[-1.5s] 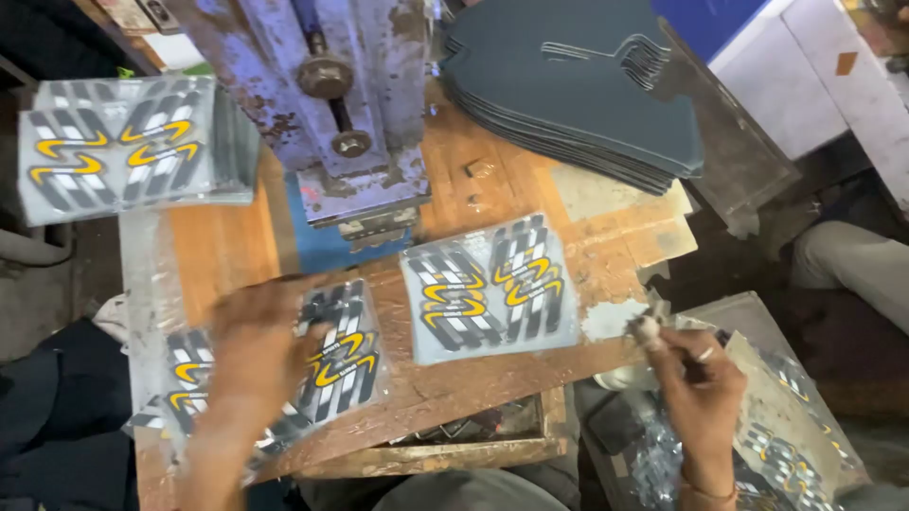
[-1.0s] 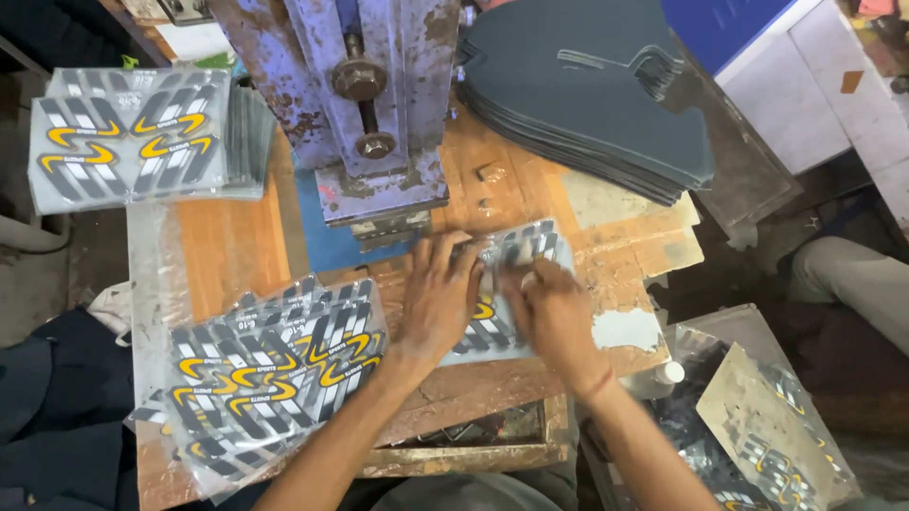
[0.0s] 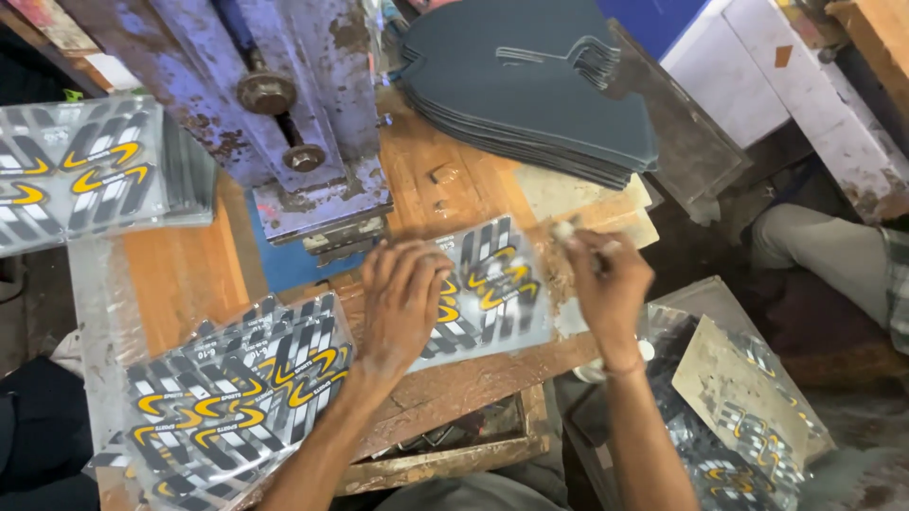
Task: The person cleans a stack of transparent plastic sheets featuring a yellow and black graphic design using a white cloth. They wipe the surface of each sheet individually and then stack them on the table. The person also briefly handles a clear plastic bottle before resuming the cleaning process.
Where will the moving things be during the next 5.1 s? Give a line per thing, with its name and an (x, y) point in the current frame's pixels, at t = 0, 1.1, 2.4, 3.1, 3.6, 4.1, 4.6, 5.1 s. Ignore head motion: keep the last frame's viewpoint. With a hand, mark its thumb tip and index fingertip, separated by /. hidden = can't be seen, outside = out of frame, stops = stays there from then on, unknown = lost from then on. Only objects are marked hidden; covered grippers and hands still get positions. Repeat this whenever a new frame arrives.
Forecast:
crumpled white cloth: (565, 234) (519, 341) (556, 324) (479, 285) (474, 293) (550, 259) (563, 260) (584, 307)
clear sheet with yellow and black graphic: (463, 292) (253, 292) (223, 391) stops
clear sheet with yellow and black graphic: hidden (361, 348) (467, 298) stops
left hand: (444, 273)/(446, 263) (278, 299)/(280, 283) (419, 327)/(384, 262) (451, 286)/(446, 244) (460, 273)/(452, 246) (458, 272)/(447, 249) (457, 274)/(444, 254) (463, 272)/(445, 262)
right hand: (572, 242)/(575, 237) (527, 348)/(531, 328) (563, 329)/(569, 317) (489, 300)/(486, 267) (494, 319)/(478, 305) (556, 268)/(562, 268) (575, 275)/(576, 265) (588, 318)/(595, 290)

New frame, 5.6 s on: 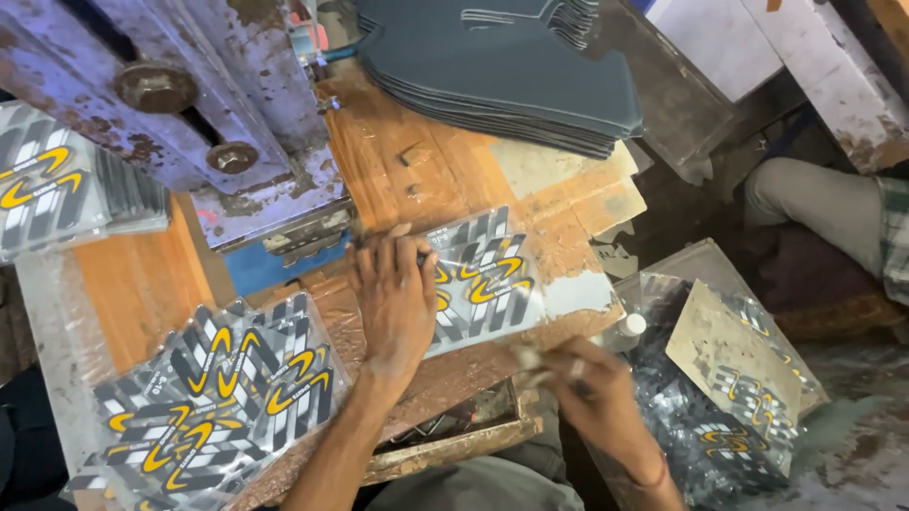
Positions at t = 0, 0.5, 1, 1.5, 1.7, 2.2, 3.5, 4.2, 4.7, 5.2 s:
crumpled white cloth: (530, 365) (605, 327) (454, 262) (473, 200) (539, 215) (540, 230) (457, 234) (511, 267) (617, 299) (625, 324)
clear sheet with yellow and black graphic: (450, 284) (384, 324) (226, 396) (226, 396) (226, 396) (226, 396) hidden hidden hidden hidden
left hand: (434, 258)/(422, 249) (349, 310)/(341, 299) (429, 259)/(398, 216) (434, 255)/(427, 225) (431, 256)/(431, 225) (437, 258)/(432, 243) (427, 261)/(430, 228) (435, 260)/(432, 231) (432, 262)/(429, 238) (426, 261)/(422, 255)
right hand: (548, 382)/(534, 362) (623, 329)/(615, 302) (478, 279)/(462, 265) (490, 205)/(491, 205) (558, 230)/(549, 215) (547, 248)/(547, 240) (476, 249)/(463, 243) (529, 275)/(515, 274) (622, 324)/(622, 309) (625, 341)/(625, 330)

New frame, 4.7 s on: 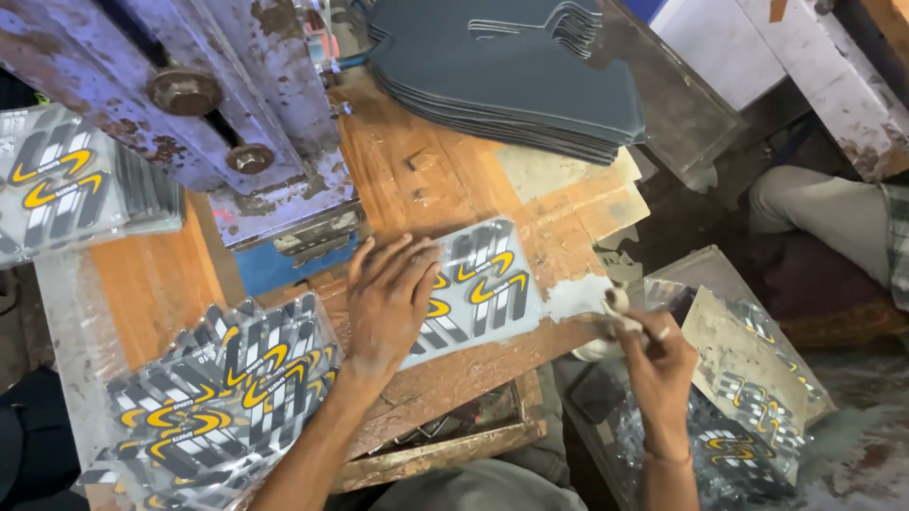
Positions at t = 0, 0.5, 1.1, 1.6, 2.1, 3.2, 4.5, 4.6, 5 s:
crumpled white cloth: (619, 305) (627, 330) (628, 332) (627, 319) (631, 316) (636, 331) (625, 311) (575, 306) (449, 247)
clear sheet with yellow and black graphic: (452, 294) (452, 294) (462, 308) (463, 344) (460, 379) (233, 399) stops
clear sheet with yellow and black graphic: hidden hidden hidden (449, 290) (449, 290) (465, 289) (427, 170) stops
left hand: (437, 267)/(434, 244) (430, 266)/(427, 260) (439, 321)/(440, 290) (450, 375)/(486, 359) (457, 385)/(464, 360) (446, 290)/(436, 241) (436, 249)/(410, 196) (435, 262)/(408, 215) (422, 278)/(423, 236)
right hand: (624, 330)/(624, 315) (627, 347)/(627, 336) (630, 346)/(630, 335) (630, 334)/(627, 325) (631, 333)/(634, 318) (638, 347)/(638, 334) (631, 335)/(632, 320) (589, 318)/(583, 301) (470, 264)/(465, 265)

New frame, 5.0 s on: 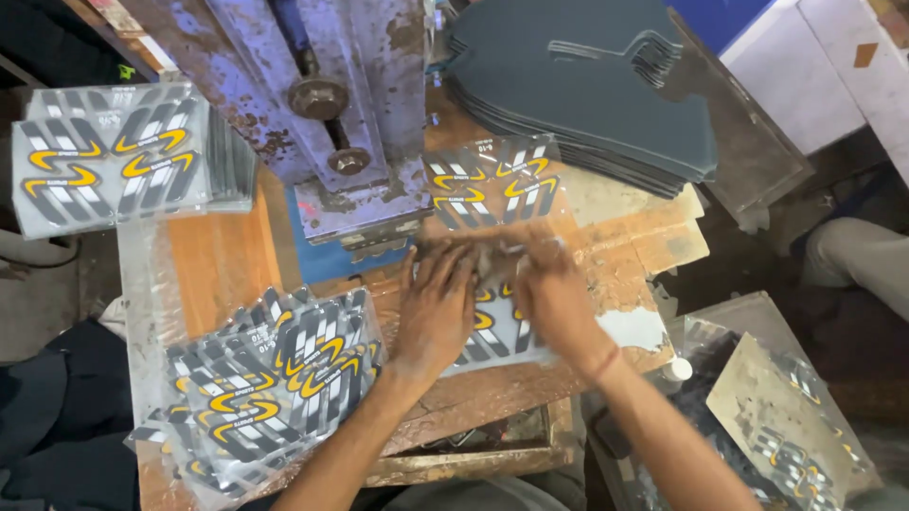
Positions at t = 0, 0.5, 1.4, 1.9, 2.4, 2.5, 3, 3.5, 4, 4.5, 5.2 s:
crumpled white cloth: (500, 261) (542, 322) (650, 338) (654, 338) (617, 328) (549, 310) (523, 231) (545, 313) (641, 339) (635, 367) (551, 238)
clear sheet with yellow and black graphic: (493, 305) (493, 305) (504, 321) (482, 418) (277, 382) stops
left hand: (470, 289)/(475, 248) (475, 283)/(485, 257) (482, 282)/(475, 277) (488, 415)/(496, 384) (430, 336)/(416, 275) (476, 312)/(461, 264) (479, 296)/(473, 267) (490, 291)/(486, 261) (491, 287)/(491, 261) (494, 284)/(489, 277) (504, 306)/(499, 301)
right hand: (519, 280)/(514, 281) (563, 336)/(555, 328) (661, 364)/(660, 347) (656, 367)/(659, 347) (619, 349)/(620, 327) (564, 324)/(557, 300) (538, 248)/(546, 252) (557, 329)/(553, 323) (639, 353)/(645, 344) (634, 388)/(639, 375) (568, 232)/(554, 224)

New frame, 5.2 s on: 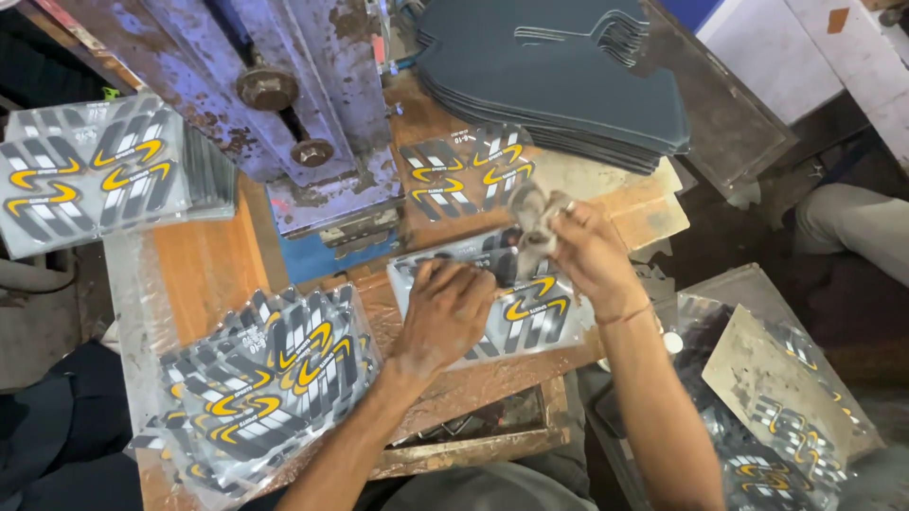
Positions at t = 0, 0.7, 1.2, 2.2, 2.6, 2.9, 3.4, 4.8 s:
crumpled white cloth: (535, 223) (542, 241) (539, 237) (556, 230) (548, 307) (538, 257) (639, 286) (522, 224)
clear sheet with yellow and black graphic: (493, 301) (463, 368) (273, 402) (259, 390) stops
clear sheet with yellow and black graphic: hidden (485, 296) (485, 296) (485, 296) (485, 296) (485, 296) (482, 288) (392, 415)
left hand: (492, 292)/(487, 288) (456, 366)/(464, 335) (235, 387)/(236, 364) (467, 282)/(464, 268) (447, 278)/(451, 243) (461, 278)/(454, 250) (471, 281)/(463, 269) (358, 403)/(362, 377)
right hand: (551, 216)/(537, 209) (559, 235)/(536, 231) (557, 231)/(537, 230) (570, 238)/(559, 216) (574, 321)/(567, 310) (552, 259)/(541, 262) (642, 303)/(643, 287) (539, 225)/(518, 220)

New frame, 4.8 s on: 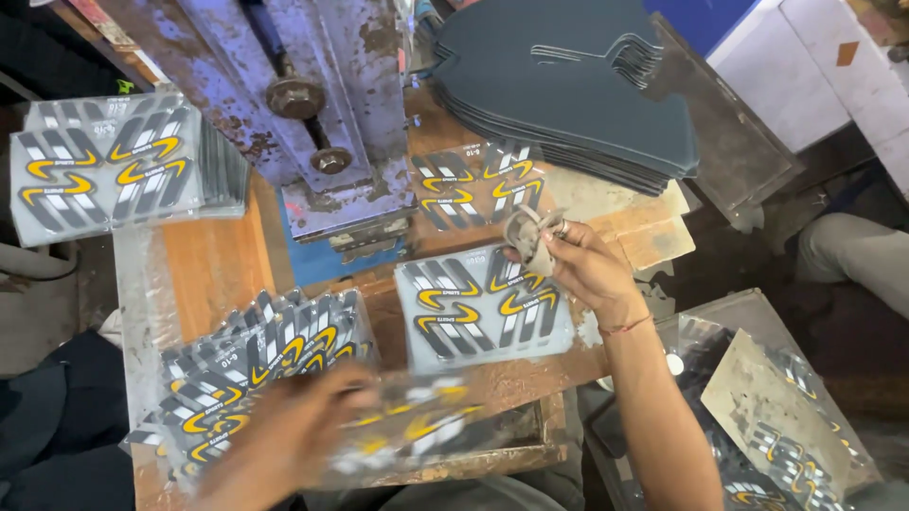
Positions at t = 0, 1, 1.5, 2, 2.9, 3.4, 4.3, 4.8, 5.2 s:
crumpled white cloth: (531, 236) (501, 230) (539, 279) (652, 301) (481, 256) (532, 322) (574, 305) (662, 323) (731, 401)
clear sheet with yellow and black graphic: (398, 422) (261, 398) (261, 398) (261, 398) hidden hidden hidden hidden hidden
clear sheet with yellow and black graphic: (483, 304) (483, 304) (483, 304) (495, 328) (283, 389) stops
left hand: (362, 407)/(367, 381) (466, 276)/(469, 242) (468, 273)/(470, 259) (476, 318)/(467, 308) (456, 282)/(454, 246) (463, 273)/(461, 246) (470, 282)/(464, 248) (479, 300)/(473, 266) (657, 468)/(613, 379)
right hand: (547, 237)/(527, 232) (517, 236)/(513, 231) (559, 303)/(544, 289) (651, 318)/(653, 302) (497, 273)/(494, 264) (547, 334)/(546, 341) (595, 313)/(588, 282) (667, 368)/(665, 336) (726, 435)/(737, 394)

